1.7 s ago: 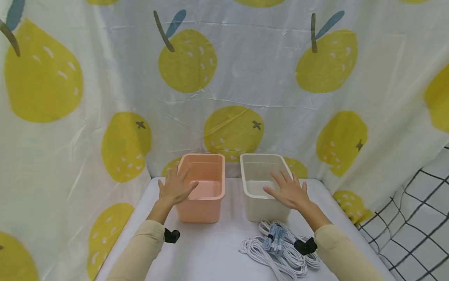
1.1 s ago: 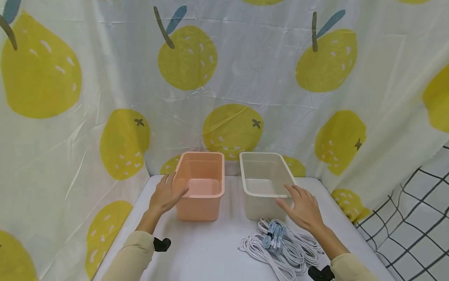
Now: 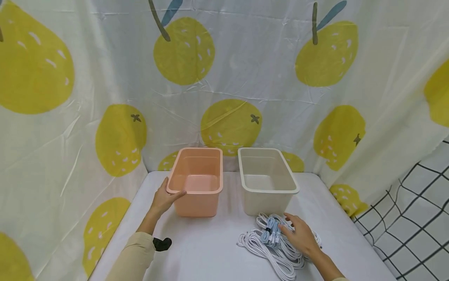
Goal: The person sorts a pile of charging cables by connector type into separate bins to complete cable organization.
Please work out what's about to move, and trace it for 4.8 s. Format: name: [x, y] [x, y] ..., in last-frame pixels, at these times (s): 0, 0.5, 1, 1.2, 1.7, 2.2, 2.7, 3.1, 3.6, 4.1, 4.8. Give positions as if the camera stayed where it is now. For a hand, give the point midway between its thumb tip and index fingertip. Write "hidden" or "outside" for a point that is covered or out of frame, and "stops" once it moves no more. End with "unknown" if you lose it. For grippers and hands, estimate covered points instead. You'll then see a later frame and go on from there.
small light blue coiled cable: [277, 230] [277, 230] [278, 230] [279, 230] [282, 225] [276, 216] [269, 205] [262, 199] [253, 192] [245, 186] [239, 181]
right hand: [287, 220] [285, 224] [284, 228] [285, 228] [288, 221] [283, 212] [277, 202] [269, 196] [262, 189] [253, 184] [246, 179]

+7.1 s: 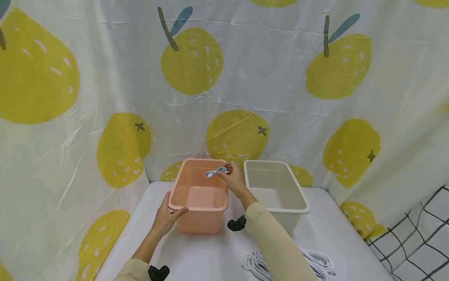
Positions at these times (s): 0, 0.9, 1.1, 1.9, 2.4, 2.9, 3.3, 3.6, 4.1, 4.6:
small light blue coiled cable: [217, 172] [220, 197] stops
right hand: [224, 170] [224, 166] [227, 169] [233, 173] [247, 178] [255, 180] [264, 187] [271, 192] [279, 204] [284, 219]

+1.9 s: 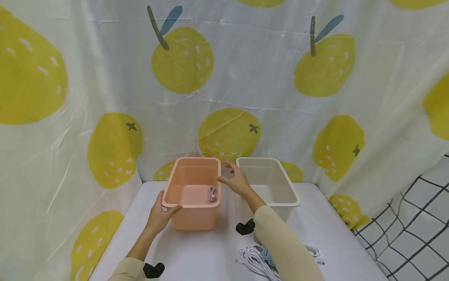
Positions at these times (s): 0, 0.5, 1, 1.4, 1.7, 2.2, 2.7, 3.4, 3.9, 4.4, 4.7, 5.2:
right hand: [225, 170] [238, 175] [246, 176] [255, 183] [261, 187] [269, 198] [274, 212] [279, 234] [283, 239] [280, 243] [283, 244] [284, 244]

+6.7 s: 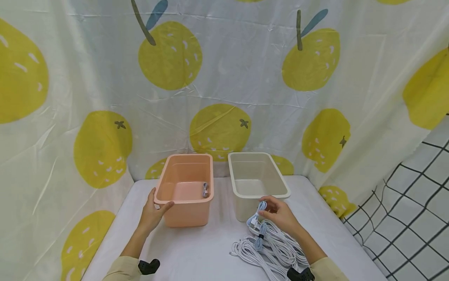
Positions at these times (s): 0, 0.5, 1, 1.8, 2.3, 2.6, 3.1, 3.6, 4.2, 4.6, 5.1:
small light blue coiled cable: [257, 213] [249, 203] [241, 192] [220, 175] [207, 169] [201, 163] [194, 183] stops
right hand: [264, 208] [257, 198] [248, 187] [227, 170] [212, 162] [205, 154] [212, 159] [212, 159] [217, 161] [223, 167] [231, 175]

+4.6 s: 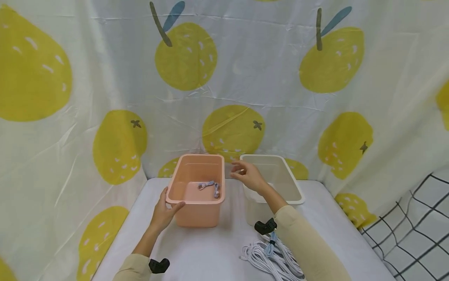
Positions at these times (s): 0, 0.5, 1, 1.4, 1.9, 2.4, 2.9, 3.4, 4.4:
right hand: [235, 169] [243, 178] [249, 185] [253, 194] [264, 208] [272, 221] [278, 229] [278, 240] [279, 242]

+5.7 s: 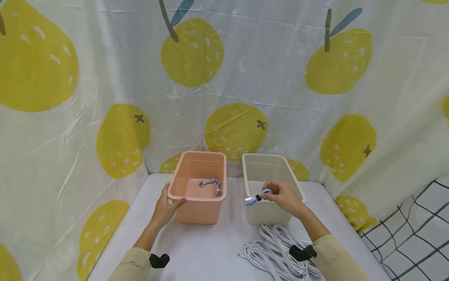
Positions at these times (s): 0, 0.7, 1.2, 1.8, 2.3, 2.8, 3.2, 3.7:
light blue cable with black strap: [258, 197] [243, 183] [235, 181] [228, 177] [221, 173] [216, 168] [203, 167] [196, 184]
right hand: [267, 194] [252, 181] [243, 178] [235, 174] [229, 170] [223, 165] [218, 156] [226, 163]

